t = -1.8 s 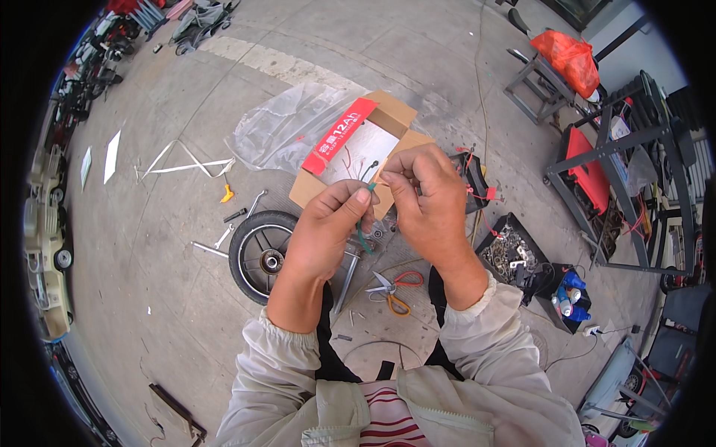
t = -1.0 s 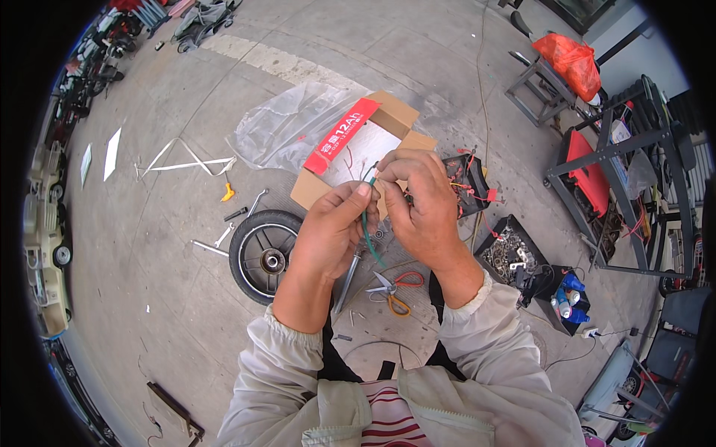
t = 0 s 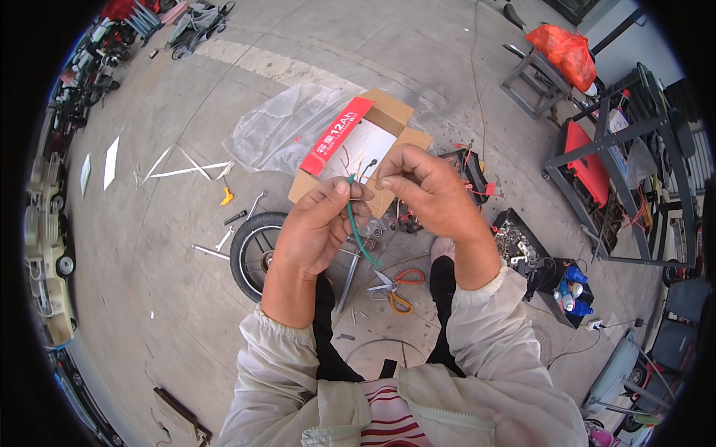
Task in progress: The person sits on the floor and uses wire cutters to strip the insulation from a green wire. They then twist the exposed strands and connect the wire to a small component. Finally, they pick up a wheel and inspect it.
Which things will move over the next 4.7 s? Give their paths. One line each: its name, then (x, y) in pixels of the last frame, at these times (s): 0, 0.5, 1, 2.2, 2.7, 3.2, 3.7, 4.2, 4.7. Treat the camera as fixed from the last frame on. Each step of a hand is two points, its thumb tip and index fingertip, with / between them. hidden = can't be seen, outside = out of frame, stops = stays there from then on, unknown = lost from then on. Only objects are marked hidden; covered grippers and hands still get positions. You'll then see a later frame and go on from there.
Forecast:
green wire with exposed copper strands: (354, 226) (354, 225) (357, 244) (350, 215) (342, 213) (360, 227) (352, 221) (358, 223) (358, 222)
left hand: (339, 181)/(355, 187) (332, 178)/(355, 183) (344, 198)/(363, 206) (338, 179)/(350, 179) (341, 180)/(349, 177) (364, 193)/(372, 199) (354, 184)/(361, 190) stops
right hand: (388, 183)/(390, 179) (375, 175)/(377, 168) (371, 172)/(375, 164) (372, 177)/(367, 155) (370, 184)/(368, 147) (380, 175)/(388, 173) (374, 176)/(380, 168) (372, 170)/(372, 161) (376, 169)/(370, 162)

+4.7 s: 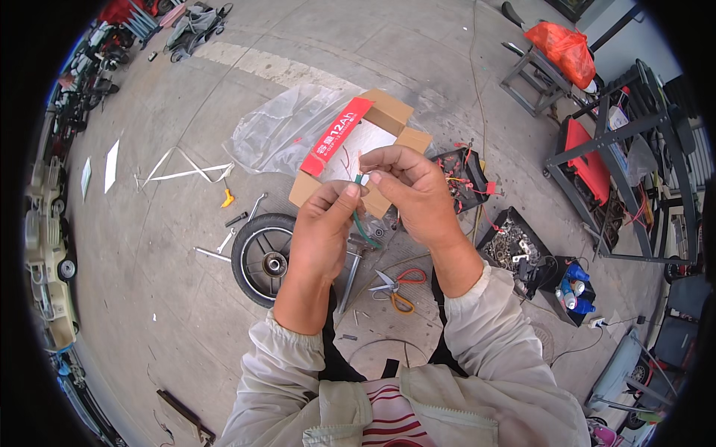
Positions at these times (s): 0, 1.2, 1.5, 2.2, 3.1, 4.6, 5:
green wire with exposed copper strands: (358, 223) (360, 229) (362, 222) (376, 234) (359, 221) (363, 224) (370, 223)
left hand: (350, 186)/(360, 193) (355, 192)/(364, 198) (342, 183)/(358, 187) (358, 198)/(377, 202) (358, 187)/(366, 190) (346, 184)/(360, 186) (355, 186)/(369, 188)
right hand: (375, 169)/(369, 163) (484, 122)/(486, 125) (407, 159)/(406, 154) (382, 162)/(377, 160) (375, 177)/(376, 166) (381, 169)/(381, 161) (388, 174)/(388, 165)

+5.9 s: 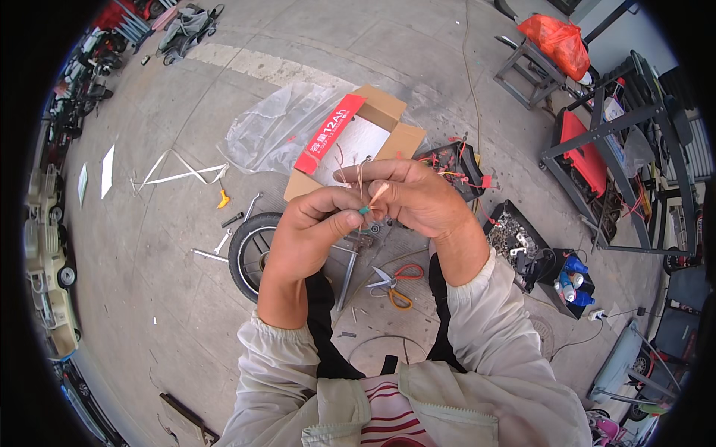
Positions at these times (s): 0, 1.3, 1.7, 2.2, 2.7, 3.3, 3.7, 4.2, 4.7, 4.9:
green wire with exposed copper strands: (364, 211) (361, 224) (359, 224) (354, 232) (352, 231) (346, 217) (344, 215) (348, 210) (351, 215) (358, 224)
left hand: (358, 216)/(361, 215) (327, 181)/(342, 184) (327, 191)/(340, 196) (325, 197)/(340, 203) (333, 188)/(347, 194) (313, 178)/(329, 185) (315, 176)/(329, 180) (339, 181)/(347, 176) (346, 184)/(354, 181) (358, 192)/(363, 194)
right hand: (371, 183)/(347, 184) (345, 200)/(342, 184) (353, 206)/(338, 200) (355, 213)/(342, 214) (355, 211)/(356, 213) (358, 200)/(359, 202) (367, 192)/(360, 181) (364, 180)/(359, 140) (368, 177)/(372, 167) (375, 172)/(381, 169)

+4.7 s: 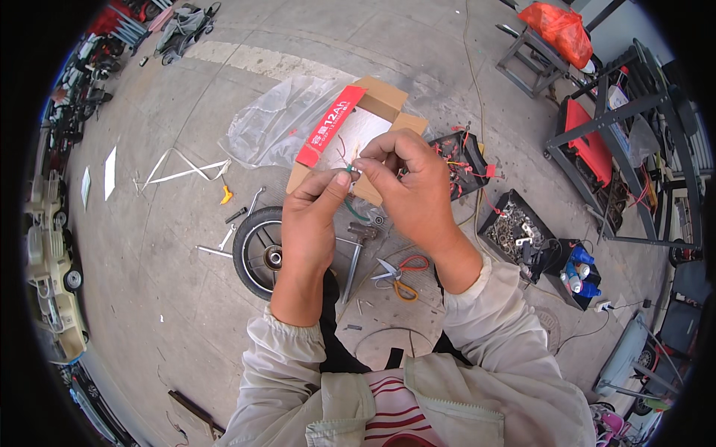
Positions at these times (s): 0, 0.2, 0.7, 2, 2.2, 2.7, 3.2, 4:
green wire with exposed copper strands: (349, 207) (357, 216) (355, 217) (362, 175) (366, 175) (326, 199) (370, 200) (362, 199)
left hand: (343, 175)/(352, 172) (357, 183)/(362, 184) (355, 178)/(360, 180) (359, 184)/(356, 190) (365, 188)/(360, 196) (314, 170)/(323, 172) (343, 172)/(361, 174) (326, 169)/(342, 174)
right hand: (366, 168)/(370, 156) (373, 162)/(379, 159) (372, 161)/(376, 161) (373, 153)/(374, 150) (373, 153)/(373, 152) (506, 102)/(508, 98) (376, 151)/(373, 151) (367, 179)/(353, 173)

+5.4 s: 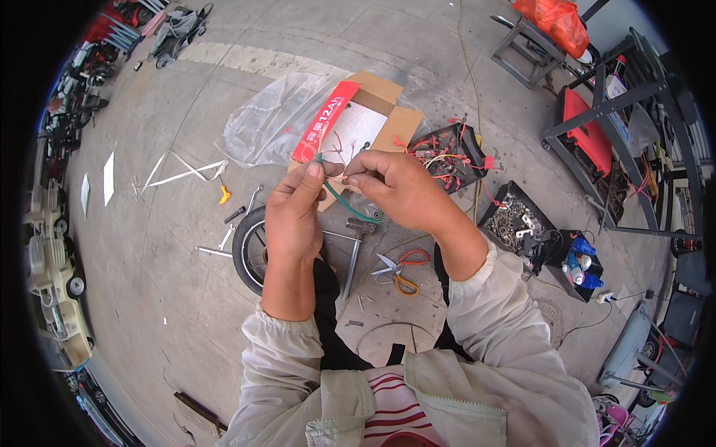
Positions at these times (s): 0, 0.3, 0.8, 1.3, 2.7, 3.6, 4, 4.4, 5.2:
green wire with exposed copper strands: (339, 199) (342, 202) (343, 211) (346, 203) (353, 206) (379, 220) (381, 246) (351, 211) (348, 204)
left hand: (313, 167)/(327, 167) (304, 165)/(322, 170) (317, 169)/(336, 177) (337, 169)/(344, 168) (326, 177)/(342, 168) (371, 222)/(378, 222) (372, 243)/(381, 244) (340, 186)/(354, 184) (330, 177)/(344, 175)
right hand: (354, 182)/(352, 177) (353, 185)/(349, 186) (362, 187)/(356, 187) (360, 156)/(359, 136) (367, 159)/(365, 156) (352, 181)/(339, 180) (354, 196)/(337, 201) (360, 166)/(353, 166) (378, 147)/(358, 125)

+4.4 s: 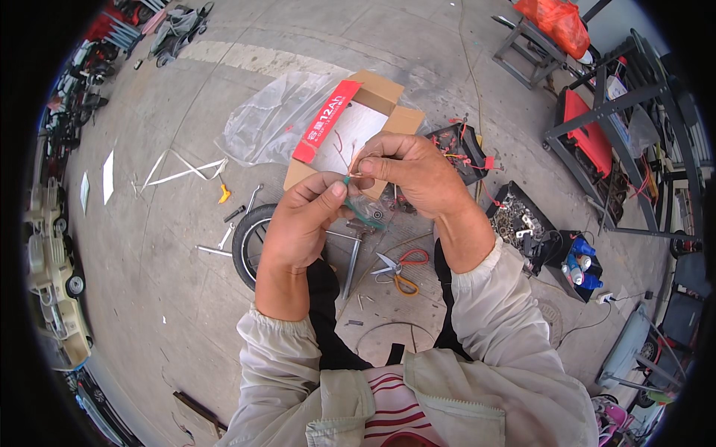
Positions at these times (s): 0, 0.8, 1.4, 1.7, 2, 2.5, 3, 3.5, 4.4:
green wire with exposed copper strands: (354, 210) (351, 203) (353, 202) (368, 226) (344, 201) (364, 221) (373, 240) (364, 224) (351, 209)
left hand: (343, 185)/(356, 183) (333, 176)/(346, 174) (341, 176)/(350, 177) (361, 190)/(368, 194) (318, 172)/(332, 175) (352, 198)/(364, 195) (361, 219)/(375, 218) (344, 198)/(362, 196) (337, 178)/(348, 179)
right hand: (362, 165)/(356, 165) (381, 146)/(361, 124) (361, 156)/(367, 149) (466, 95)/(468, 97) (382, 158)/(383, 154) (351, 169)/(354, 165) (348, 184)/(341, 190) (354, 169)/(344, 168) (356, 163)/(364, 154)

